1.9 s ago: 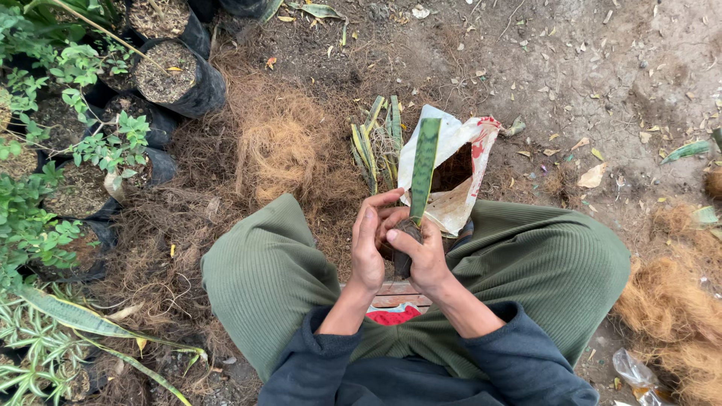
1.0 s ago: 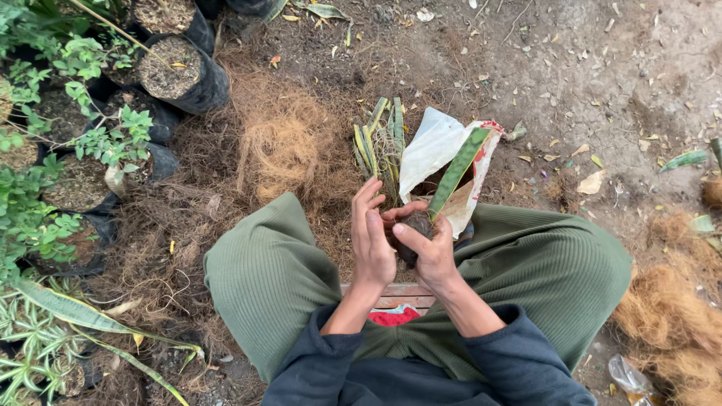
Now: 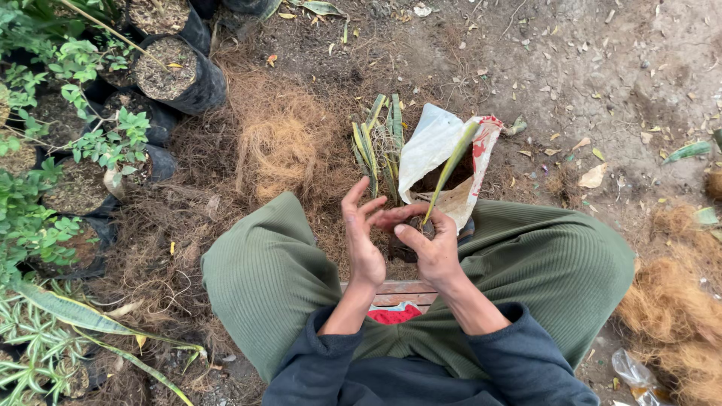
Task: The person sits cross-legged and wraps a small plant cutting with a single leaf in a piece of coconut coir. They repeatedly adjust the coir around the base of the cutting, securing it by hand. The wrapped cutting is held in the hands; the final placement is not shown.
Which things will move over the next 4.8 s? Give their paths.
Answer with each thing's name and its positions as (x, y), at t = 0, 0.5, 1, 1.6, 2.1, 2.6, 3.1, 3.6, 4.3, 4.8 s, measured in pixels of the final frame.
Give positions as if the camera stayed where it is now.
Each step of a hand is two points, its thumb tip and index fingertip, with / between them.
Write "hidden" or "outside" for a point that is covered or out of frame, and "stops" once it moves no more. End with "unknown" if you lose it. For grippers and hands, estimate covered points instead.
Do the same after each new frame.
snake plant cutting with soil ball: (417, 231) (417, 242) (412, 242) (417, 250) (422, 265) (411, 248) (415, 253) (421, 264) (426, 254) (418, 265)
left hand: (349, 214)/(363, 182) (361, 211)/(379, 185) (366, 211)/(376, 177) (326, 217)/(335, 184) (350, 216)/(364, 190) (361, 219)/(370, 193) (351, 210)/(366, 191) (373, 226)/(382, 204) (398, 230)/(395, 207) (355, 223)/(374, 199)
right hand: (399, 229)/(399, 219) (407, 224)/(415, 232) (411, 229)/(397, 216) (404, 244)/(402, 229) (427, 235)/(418, 246) (421, 238)/(412, 226) (407, 246)/(401, 227) (429, 237)/(420, 254) (422, 233)/(422, 236) (406, 260)/(412, 246)

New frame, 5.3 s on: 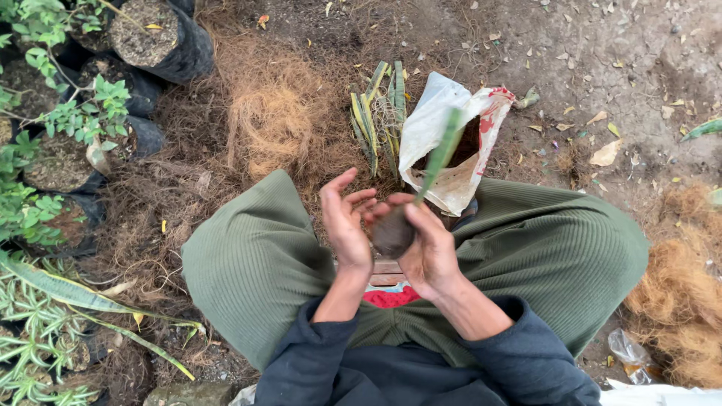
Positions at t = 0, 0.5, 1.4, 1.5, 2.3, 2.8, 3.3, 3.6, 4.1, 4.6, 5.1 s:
snake plant cutting with soil ball: (396, 229) (408, 253) (411, 243) (412, 244) (416, 248) (418, 234) (399, 241) (395, 241) (407, 238) (409, 240) (408, 245)
left hand: (329, 192)/(349, 176) (353, 199)/(370, 187) (371, 227)/(390, 188) (376, 229)/(394, 189) (385, 230)/(403, 191) (383, 214)/(385, 177) (361, 213)/(384, 180) (359, 215)/(387, 184) (372, 217)/(400, 186) (374, 219)/(398, 189) (377, 215)/(399, 193)
right hand: (409, 212)/(397, 207) (404, 218)/(397, 231) (410, 236)/(401, 213) (409, 236)/(401, 221) (418, 223)/(405, 233) (432, 204)/(408, 197) (423, 224)/(392, 218) (412, 225)/(392, 214) (416, 233)/(402, 214) (415, 229)/(399, 218) (428, 230)/(396, 229)

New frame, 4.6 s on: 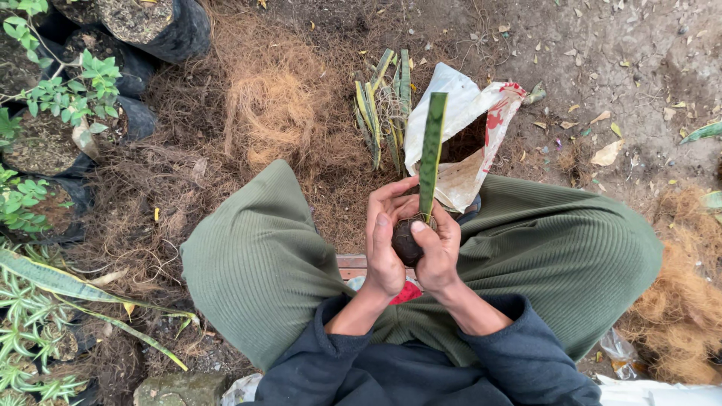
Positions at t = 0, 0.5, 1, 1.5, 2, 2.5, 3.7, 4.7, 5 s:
snake plant cutting with soil ball: (413, 237) (412, 242) (417, 240) (399, 236) (390, 212) (381, 207) (375, 187) (404, 118) (390, 115)
left hand: (380, 214)/(404, 184) (382, 210)/(404, 188) (407, 217)/(421, 196) (411, 216)/(418, 224) (390, 200)/(396, 188) (377, 184)/(392, 182) (373, 157)/(379, 165) (412, 83)/(424, 93) (389, 83)/(399, 92)
right hand: (419, 226)/(402, 214) (434, 227)/(400, 224) (446, 236)/(437, 189) (436, 228)/(441, 179) (381, 237)/(400, 200) (387, 215)/(391, 225) (377, 191)/(384, 197) (410, 94)/(437, 69) (387, 123)/(406, 89)

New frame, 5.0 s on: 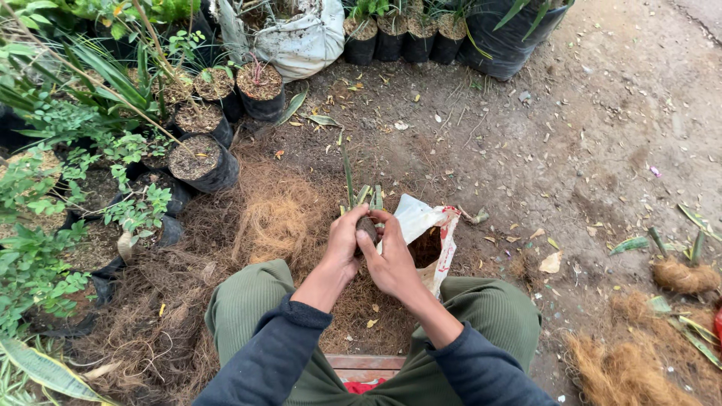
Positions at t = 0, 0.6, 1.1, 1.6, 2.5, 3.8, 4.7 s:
snake plant cutting with soil ball: (364, 228) (370, 236) (372, 240) (362, 235) (366, 242) (376, 252) (371, 247)
left hand: (363, 206)/(372, 212) (375, 208)/(381, 212) (375, 216)/(380, 218) (361, 215)/(370, 211) (365, 219)/(376, 217) (375, 226)/(394, 237) (361, 216)/(383, 221)
right hand: (361, 232)/(376, 210) (375, 229)/(388, 203) (387, 211)/(388, 196) (381, 224)/(381, 241) (377, 246)/(390, 251) (400, 249)/(368, 255) (370, 261)/(377, 259)

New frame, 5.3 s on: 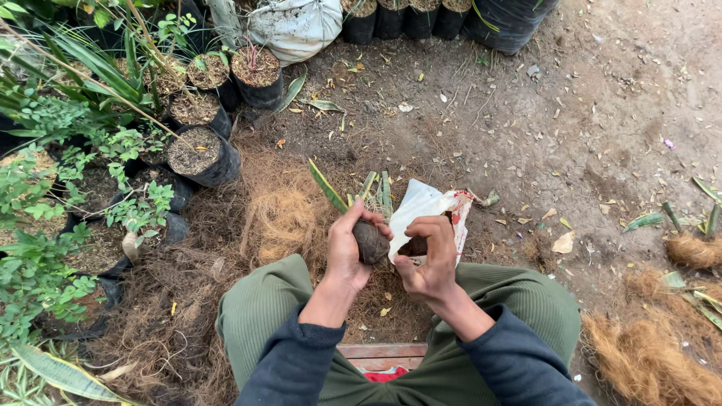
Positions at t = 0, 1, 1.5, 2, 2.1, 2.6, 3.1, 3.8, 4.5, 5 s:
snake plant cutting with soil ball: (368, 239) (397, 241) (400, 244) (413, 237) (404, 237) (394, 249) (399, 252) (399, 265) (399, 271) (399, 259)
left hand: (356, 201)/(365, 216) (393, 219)/(396, 205) (407, 226)/(414, 231) (384, 239)/(379, 200) (402, 252)/(392, 206) (396, 235)/(397, 214) (407, 253)/(404, 235) (396, 287)/(395, 252) (395, 299)/(392, 265) (368, 227)/(392, 217)
right hand: (396, 258)/(411, 234) (405, 234)/(396, 211) (417, 227)/(400, 198) (424, 208)/(400, 220) (441, 207)/(393, 223) (420, 223)/(386, 213) (418, 231)/(383, 219) (412, 244)/(380, 231) (416, 242)/(380, 238) (401, 254)/(389, 232)

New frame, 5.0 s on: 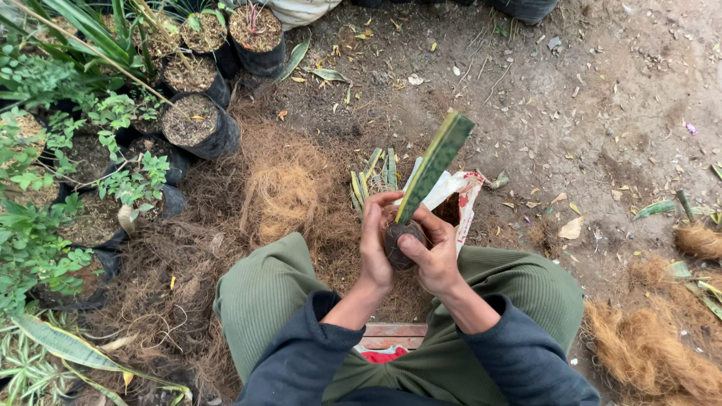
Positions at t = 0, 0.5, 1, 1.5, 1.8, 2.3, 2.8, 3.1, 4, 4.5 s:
snake plant cutting with soil ball: (403, 241) (408, 243) (414, 244) (409, 237) (404, 238) (373, 211) (377, 238) (390, 222) (381, 238) (386, 237)
left hand: (372, 207)/(397, 198) (374, 211)/(400, 202) (373, 206)/(397, 195) (387, 210)/(418, 189) (406, 212)/(419, 209) (350, 183)/(373, 182) (363, 195)/(368, 220) (378, 200)/(396, 201) (374, 198)/(382, 217) (380, 197)/(388, 211)
right hand: (405, 237)/(393, 212) (418, 226)/(399, 221) (405, 239)/(404, 227) (404, 240)/(419, 203) (409, 238)/(440, 202) (381, 248)/(402, 208) (379, 263)/(396, 229) (391, 246)/(405, 226) (389, 259)/(405, 251) (382, 257)/(404, 249)

